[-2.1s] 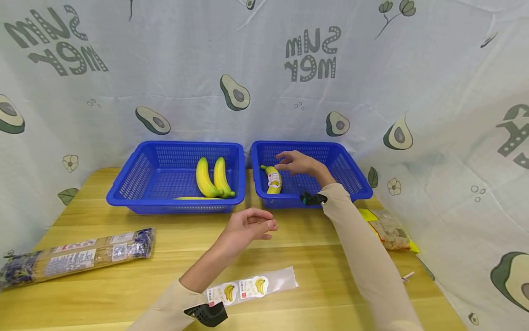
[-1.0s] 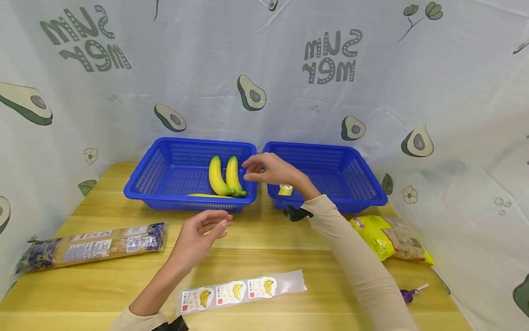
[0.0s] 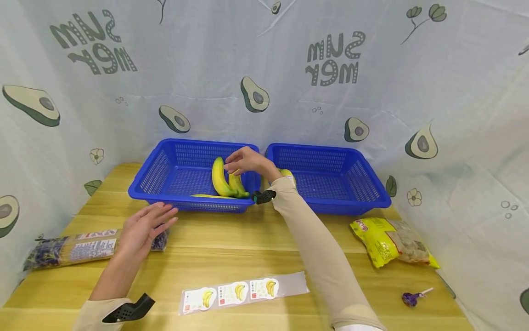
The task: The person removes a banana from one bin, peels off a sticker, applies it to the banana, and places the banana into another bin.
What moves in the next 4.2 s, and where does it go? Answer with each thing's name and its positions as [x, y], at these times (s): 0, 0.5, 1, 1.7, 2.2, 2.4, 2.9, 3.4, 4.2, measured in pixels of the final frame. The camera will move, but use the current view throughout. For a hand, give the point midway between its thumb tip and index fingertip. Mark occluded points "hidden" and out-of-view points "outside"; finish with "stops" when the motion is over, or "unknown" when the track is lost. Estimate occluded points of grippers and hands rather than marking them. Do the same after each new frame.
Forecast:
yellow banana: [219, 179] [219, 179] [216, 179] [213, 181] [214, 182] [213, 181] [214, 180] [217, 176] [229, 185]
left hand: [172, 203] [152, 195] [142, 194] stops
right hand: [234, 165] [233, 165] [226, 174] [225, 182] [226, 181] [226, 179] [228, 174] [232, 170] [250, 177]

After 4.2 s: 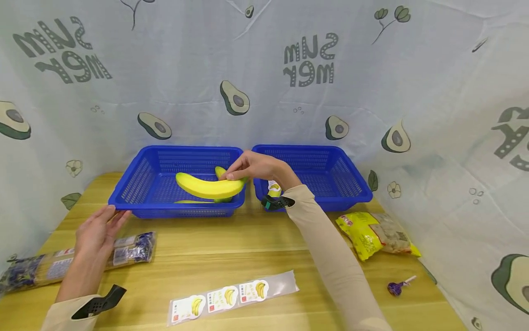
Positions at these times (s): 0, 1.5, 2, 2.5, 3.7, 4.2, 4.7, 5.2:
yellow banana: [210, 188] [256, 239] [261, 245] stops
left hand: [120, 203] [122, 205] [122, 204] [123, 206] [240, 263] [253, 299] [252, 302] [249, 303]
right hand: [233, 179] [280, 231] [284, 239] [282, 239] [287, 245] [285, 244] stops

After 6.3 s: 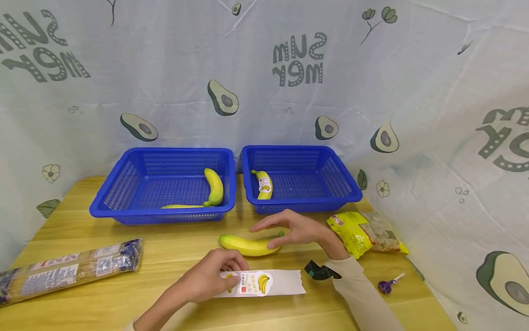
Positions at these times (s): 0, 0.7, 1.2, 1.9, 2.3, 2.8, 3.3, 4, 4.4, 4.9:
sticker backing strip: [236, 283] [234, 270] [235, 265] [238, 262] [237, 262] [237, 263] [240, 272] [248, 291] [250, 294] [246, 299]
white banana sticker: [257, 283] [255, 265] [256, 258] [257, 256] [258, 258] [263, 257] [263, 259] [263, 256] [267, 255] [268, 253]
left hand: [254, 279] [254, 260] [253, 254] [253, 249] [251, 247] [251, 254] [256, 263] [264, 285] [264, 293] [254, 293]
right hand: [270, 242] [261, 261] [259, 256] [257, 253] [262, 253] [268, 253] [270, 249] stops

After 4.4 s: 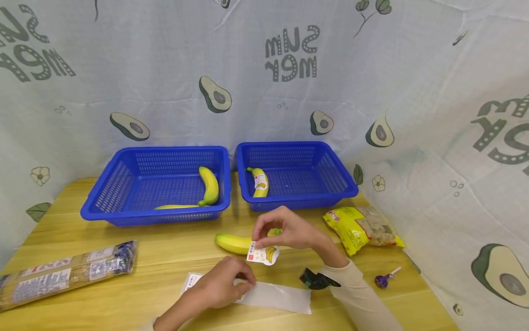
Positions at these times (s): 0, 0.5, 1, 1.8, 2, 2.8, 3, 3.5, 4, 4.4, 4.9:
white banana sticker: [263, 254] [264, 252] [263, 253] [260, 252] [258, 250] [253, 244] stops
left hand: [261, 292] [251, 292] [253, 287] [257, 259] [254, 254] [248, 251] [248, 250] [247, 251] [249, 249] stops

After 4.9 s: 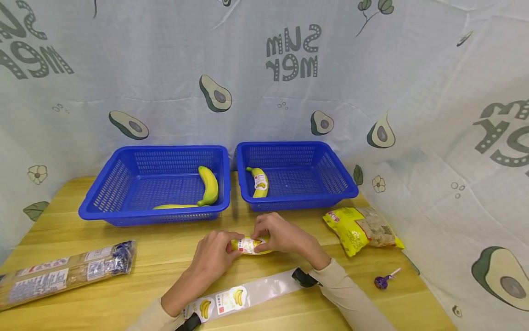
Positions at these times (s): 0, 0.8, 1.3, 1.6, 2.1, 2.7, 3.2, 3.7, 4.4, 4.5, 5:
yellow banana: [247, 246] [249, 251] [254, 256] [255, 256] [258, 257] [261, 259] [266, 258] [274, 257] [274, 249] [274, 246] [271, 241]
white banana sticker: [250, 246] [249, 252] [254, 255] [256, 257] [258, 256] [259, 258] [266, 257] [274, 255] [275, 247] [275, 244] [272, 241]
left hand: [251, 247] [248, 248] [253, 249] [256, 250] [256, 245] [251, 234] [251, 220] [253, 214] [260, 208] [259, 207] [258, 203]
right hand: [262, 248] [260, 253] [260, 249] [262, 249] [264, 249] [269, 252] [276, 250] [285, 247] [287, 239] [286, 237] [283, 234]

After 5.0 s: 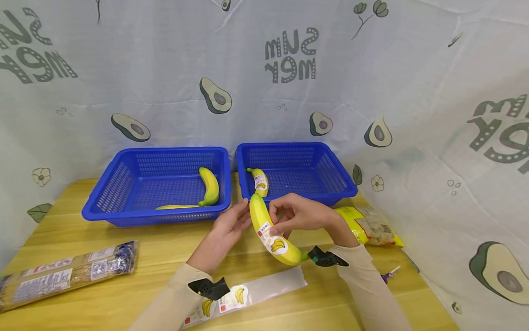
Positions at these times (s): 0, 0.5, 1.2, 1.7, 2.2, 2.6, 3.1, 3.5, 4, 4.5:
yellow banana: [271, 238] [268, 229] [265, 201] [264, 186] [265, 174] [270, 170] [273, 169] [274, 171] stops
white banana sticker: [272, 239] [268, 231] [265, 201] [263, 183] [265, 171] [269, 166] [272, 166] [272, 167] [274, 168] [272, 172]
right hand: [283, 232] [280, 223] [278, 195] [278, 178] [279, 167] [282, 162] [285, 162] [285, 166] [284, 167] [284, 170]

